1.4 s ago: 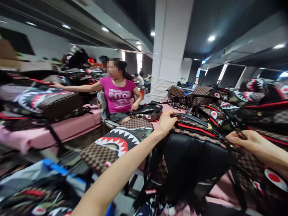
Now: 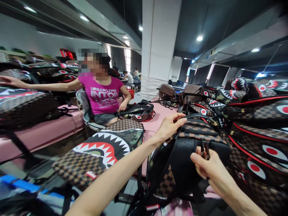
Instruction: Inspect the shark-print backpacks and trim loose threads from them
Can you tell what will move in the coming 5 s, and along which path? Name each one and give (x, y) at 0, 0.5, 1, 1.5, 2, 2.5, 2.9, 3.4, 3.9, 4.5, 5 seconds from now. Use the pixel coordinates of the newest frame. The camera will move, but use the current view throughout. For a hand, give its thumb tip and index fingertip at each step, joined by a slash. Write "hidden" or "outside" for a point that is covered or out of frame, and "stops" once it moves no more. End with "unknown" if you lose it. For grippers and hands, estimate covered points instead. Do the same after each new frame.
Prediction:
checkered and camo shark-print backpack: (187, 162) (189, 162) (201, 162) (203, 176) (189, 204) (171, 178) (171, 172) stops
small black thread snips: (205, 150) (203, 147) (202, 151) (241, 165) (216, 144) (183, 152) (182, 151) (183, 151) (158, 192) (166, 194) (173, 195)
left hand: (187, 120)/(188, 116) (185, 118)/(185, 115) (192, 143)/(186, 158) (200, 159)/(196, 161) (181, 133)/(184, 134) (160, 148)/(164, 152) (159, 146)/(165, 151) (154, 177)/(163, 181) (158, 195)/(158, 184) (157, 195)/(155, 185) (155, 187)/(154, 182)
right hand: (187, 151)/(194, 158) (191, 157)/(182, 146) (186, 154)/(181, 149) (229, 164)/(227, 168) (205, 141)/(205, 141) (178, 152)/(183, 157) (176, 151)/(181, 155) (177, 151)/(179, 152) (162, 185)/(156, 186) (161, 195)/(156, 197) (168, 200)/(169, 198)

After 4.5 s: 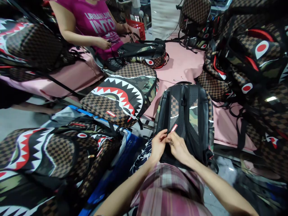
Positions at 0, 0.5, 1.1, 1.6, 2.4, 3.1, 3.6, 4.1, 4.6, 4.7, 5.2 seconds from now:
checkered and camo shark-print backpack: (185, 125) (185, 125) (184, 125) (184, 123) (184, 129) (185, 119) (188, 107) (189, 109) (195, 108) (196, 109) (195, 111)
small black thread snips: (178, 139) (184, 141) (184, 121) (181, 134) (206, 141) (227, 112) (224, 111) (224, 110) (224, 110) (224, 110) (229, 124)
left hand: (169, 139)/(167, 131) (167, 133)/(166, 128) (172, 118)/(174, 120) (171, 120)/(173, 121) (163, 134)/(163, 137) (168, 89)/(166, 88) (205, 78)/(207, 78) (212, 80)/(204, 85) (212, 79)/(203, 82) (212, 79)/(203, 82) (211, 80)/(201, 81)
right hand: (172, 140)/(167, 141) (179, 144)/(180, 142) (176, 122)/(179, 125) (183, 130)/(181, 126) (199, 141)/(201, 143) (219, 108)/(218, 110) (217, 108)/(216, 109) (221, 105)/(215, 109) (219, 105)/(218, 112) (219, 106)/(218, 112) (224, 119)/(219, 125)

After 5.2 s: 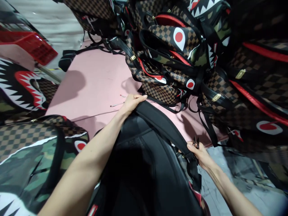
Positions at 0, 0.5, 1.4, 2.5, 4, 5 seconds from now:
checkered and camo shark-print backpack: (146, 165) (149, 173) (153, 181) (152, 184) outside hidden
small black thread snips: (196, 142) (197, 140) (188, 133) (187, 136) (186, 126) (186, 126)
left hand: (148, 97)/(137, 103) (151, 102)/(139, 108) (178, 137)/(177, 135) (177, 134)/(174, 136) unknown
right hand: (187, 145)/(186, 152) (188, 141)/(187, 144) (179, 138)/(183, 141) (178, 140)/(182, 143) (162, 179)/(160, 183) unknown

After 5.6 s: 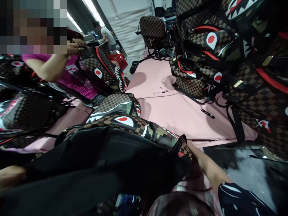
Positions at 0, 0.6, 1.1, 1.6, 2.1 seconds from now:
checkered and camo shark-print backpack: hidden (116, 194) outside (128, 186) (142, 167)

